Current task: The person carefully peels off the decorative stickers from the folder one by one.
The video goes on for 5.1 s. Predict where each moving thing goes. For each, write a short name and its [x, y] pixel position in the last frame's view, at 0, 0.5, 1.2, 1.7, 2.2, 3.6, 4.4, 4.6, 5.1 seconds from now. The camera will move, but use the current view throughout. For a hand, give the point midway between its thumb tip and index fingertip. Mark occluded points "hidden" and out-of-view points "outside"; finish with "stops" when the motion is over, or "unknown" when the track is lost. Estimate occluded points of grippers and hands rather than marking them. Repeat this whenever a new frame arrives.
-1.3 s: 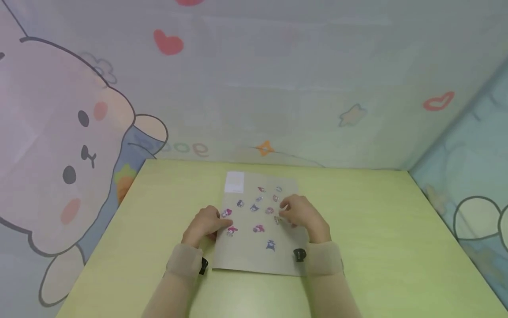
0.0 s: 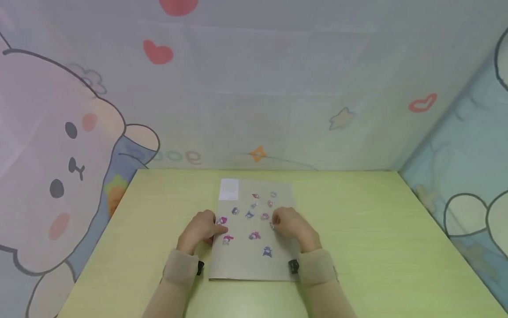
pale yellow cartoon sticker: [273, 226] [272, 227] hidden hidden [273, 228] [284, 216] [332, 223] stops
right hand: [278, 220] [277, 218] [275, 218] [275, 217] [277, 215] [290, 209] [334, 214] [331, 215] [330, 214]

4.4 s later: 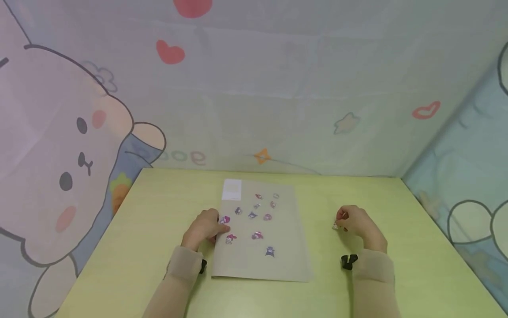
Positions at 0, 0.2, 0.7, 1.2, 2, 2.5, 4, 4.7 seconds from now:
right hand: [337, 218] [335, 218] [333, 217] [333, 217] [301, 207] [269, 222] [265, 227] [266, 227]

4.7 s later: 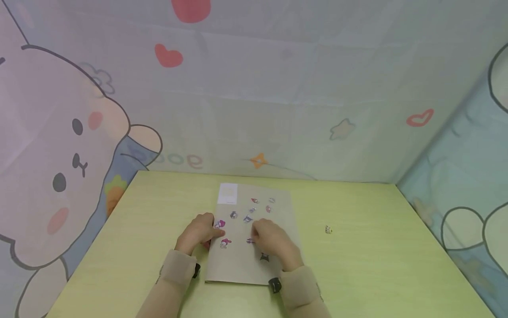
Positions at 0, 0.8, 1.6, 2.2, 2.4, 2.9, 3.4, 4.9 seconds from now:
magenta cartoon sticker: [252, 240] [261, 234] [311, 223] [346, 231] [354, 234] [346, 236] stops
right hand: [261, 231] [270, 225] [315, 215] [348, 223] [355, 227] [347, 229] [347, 228] [291, 221]

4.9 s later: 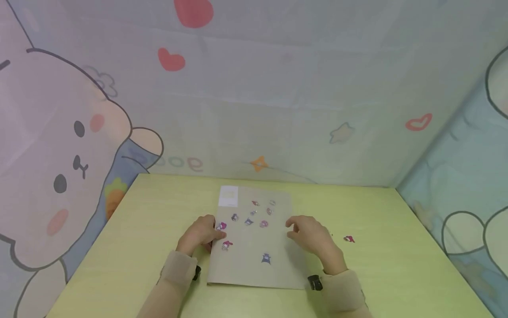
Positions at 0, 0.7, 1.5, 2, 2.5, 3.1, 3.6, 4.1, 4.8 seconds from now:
dark purple cartoon sticker: [266, 258] [266, 258] [265, 259] [265, 258] [265, 259] [266, 259] [266, 258] [276, 250] [330, 232]
right hand: [291, 224] [272, 241] [272, 253] [273, 250] [272, 250] [272, 246] [273, 246] [284, 236] [336, 223]

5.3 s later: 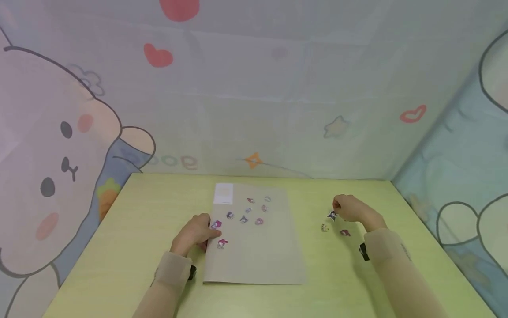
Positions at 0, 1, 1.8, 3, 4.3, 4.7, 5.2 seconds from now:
round light pink cartoon sticker: [259, 221] [259, 221] [259, 221] [259, 223] [297, 223] [319, 235] [323, 242]
right hand: [336, 206] [332, 210] [271, 209] [267, 216] [303, 216] [324, 228] [326, 233]

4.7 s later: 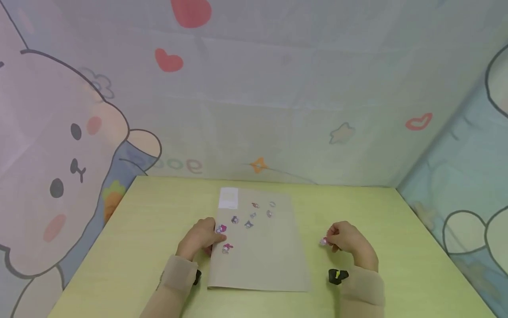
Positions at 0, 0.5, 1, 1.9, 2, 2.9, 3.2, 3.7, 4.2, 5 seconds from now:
pink and white bunny sticker: [227, 248] [227, 248] [227, 248] [227, 248] [227, 248] [227, 249] [226, 249] [227, 249] [234, 242] [302, 227]
right hand: [329, 233] [330, 239] [335, 236] [271, 225] [263, 228] [238, 239] [238, 239] [240, 237] [247, 232] [307, 219]

